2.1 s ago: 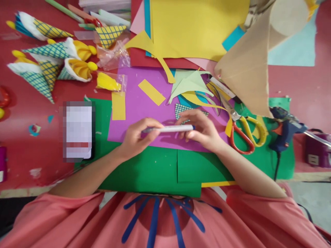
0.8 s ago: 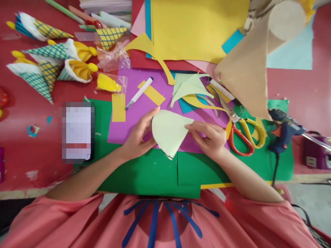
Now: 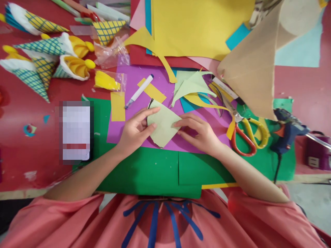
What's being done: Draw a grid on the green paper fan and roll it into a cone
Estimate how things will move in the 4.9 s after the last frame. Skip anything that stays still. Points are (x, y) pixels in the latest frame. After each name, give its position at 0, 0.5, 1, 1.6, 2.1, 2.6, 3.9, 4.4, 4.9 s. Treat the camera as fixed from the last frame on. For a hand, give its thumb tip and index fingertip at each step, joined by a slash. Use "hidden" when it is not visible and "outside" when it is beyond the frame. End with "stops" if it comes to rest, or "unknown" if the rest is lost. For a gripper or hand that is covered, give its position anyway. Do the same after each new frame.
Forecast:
left hand: (158, 124)/(159, 108) (158, 127)/(161, 108) (163, 139)/(164, 111) (164, 134)/(157, 106) (161, 127)/(156, 113) (162, 128)/(160, 117) (157, 124)/(160, 118) (157, 124)/(160, 118) (155, 121)/(157, 116)
right hand: (180, 132)/(174, 127) (180, 130)/(180, 127) (183, 127)/(185, 126) (179, 131)/(183, 127) (179, 127)/(179, 120) (180, 124)/(178, 121) (182, 122)/(181, 121) (183, 121)/(183, 124) (187, 119)/(184, 115)

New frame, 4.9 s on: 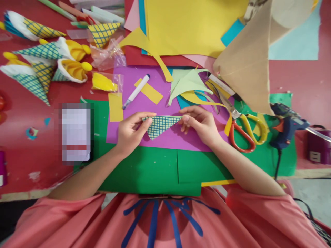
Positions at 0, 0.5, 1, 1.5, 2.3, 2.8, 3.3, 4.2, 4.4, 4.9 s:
pale green paper fan with grid pattern: (160, 125) (160, 126) (161, 127) (162, 125) (162, 121) (162, 118) (163, 122) (159, 127) stops
left hand: (151, 120)/(153, 115) (152, 121)/(155, 115) (153, 122)/(156, 116) (153, 123)/(153, 113) (159, 137)/(146, 103) (156, 124)/(157, 119) (156, 124)/(157, 118) (156, 124)/(156, 115) (159, 126)/(158, 116) (157, 125)/(156, 115)
right hand: (183, 117)/(180, 113) (181, 119)/(181, 121) (179, 121)/(179, 120) (179, 123)/(175, 113) (183, 121)/(178, 116) (175, 127)/(170, 115) (174, 126)/(171, 118) (178, 123)/(176, 120) (177, 126)/(175, 122) (175, 127)/(173, 123)

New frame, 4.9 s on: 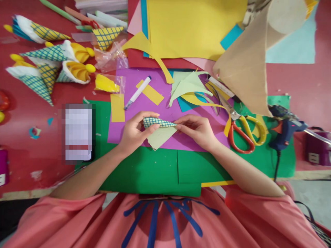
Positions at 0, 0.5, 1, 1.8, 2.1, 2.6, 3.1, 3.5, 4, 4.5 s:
pale green paper fan with grid pattern: (159, 129) (157, 127) (158, 128) (160, 130) (161, 131) (161, 129) (167, 129) (181, 138) (165, 109) (169, 110)
left hand: (158, 125)/(157, 116) (156, 123)/(154, 116) (157, 124)/(156, 117) (162, 130)/(162, 121) (161, 130)/(160, 122) (159, 125)/(156, 120) (163, 129)/(160, 120) (176, 134)/(180, 134) (164, 112)/(164, 108) (157, 116)/(161, 107)
right hand: (176, 127)/(174, 124) (182, 122)/(176, 118) (177, 125)/(175, 123) (173, 129)/(170, 125) (174, 127)/(171, 125) (179, 124)/(176, 122) (183, 116)/(180, 117) (175, 117)/(173, 119) (177, 135)/(182, 95) (178, 121)/(181, 126)

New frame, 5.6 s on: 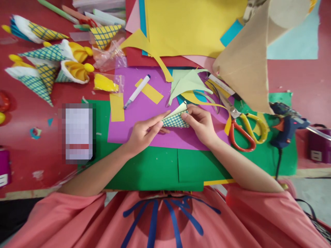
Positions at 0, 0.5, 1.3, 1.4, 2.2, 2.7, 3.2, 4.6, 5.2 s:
pale green paper fan with grid pattern: (176, 117) (179, 120) (180, 121) (181, 121) (181, 121) (177, 119) (174, 117) (172, 120) (169, 121)
left hand: (162, 123)/(169, 111) (166, 130)/(173, 113) (169, 133)/(177, 115) (169, 134)/(177, 116) (168, 134)/(180, 123) (163, 127)/(168, 116) (159, 120)/(160, 114) (151, 116)/(157, 112) (150, 112)/(156, 111)
right hand: (182, 114)/(188, 123) (185, 112)/(184, 122) (186, 112)/(181, 117) (186, 111)/(181, 117) (185, 111)/(179, 119) (185, 112)/(181, 119) (185, 114)/(183, 122) (180, 130)/(181, 135) (174, 136)/(172, 134)

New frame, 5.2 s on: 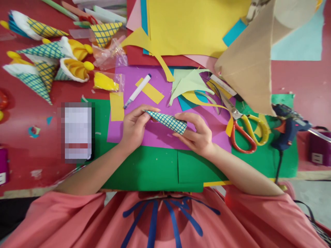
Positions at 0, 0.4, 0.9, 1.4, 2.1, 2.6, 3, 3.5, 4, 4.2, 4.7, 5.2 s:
pale green paper fan with grid pattern: (170, 122) (170, 121) (172, 117) (173, 117) (174, 116) (176, 117) (179, 119) (176, 120) (174, 121) (171, 116) (169, 112) (168, 102)
left hand: (150, 112)/(156, 111) (149, 111)/(155, 110) (149, 110)/(156, 108) (148, 111)/(155, 107) (153, 114)/(158, 109) (156, 120)/(163, 114) (158, 126)/(167, 118) (158, 120)/(163, 112) (155, 117)/(159, 113) (154, 114)/(156, 110) (157, 118)/(154, 112) (156, 117)/(154, 115)
right hand: (175, 137)/(172, 135) (175, 137)/(174, 135) (180, 128)/(178, 130) (180, 125)/(177, 128) (183, 119)/(177, 120) (186, 113)/(184, 119) (189, 109)/(191, 122) (188, 110)/(191, 126) (189, 112)/(181, 122) (203, 111)/(191, 114) (182, 120)/(177, 117) (186, 118)/(181, 110)

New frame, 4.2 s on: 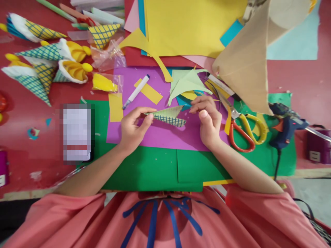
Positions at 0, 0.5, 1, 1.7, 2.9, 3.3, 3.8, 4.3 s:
pale green paper fan with grid pattern: (170, 116) (167, 113) (166, 102) (169, 99) (174, 105) (175, 105) (175, 106) (177, 108)
left hand: (153, 114)/(155, 111) (156, 118)/(153, 113) (155, 117)/(153, 115) (155, 117)/(154, 114) (157, 119)/(152, 115) (156, 115)/(155, 108) (156, 117)/(157, 103) (158, 118)/(160, 108)
right hand: (201, 110)/(189, 114) (181, 120)/(176, 117) (184, 118)/(179, 110) (184, 115)/(181, 115) (185, 113)/(184, 117) (183, 115)/(181, 117) (184, 112)/(183, 116) (184, 112)/(183, 114)

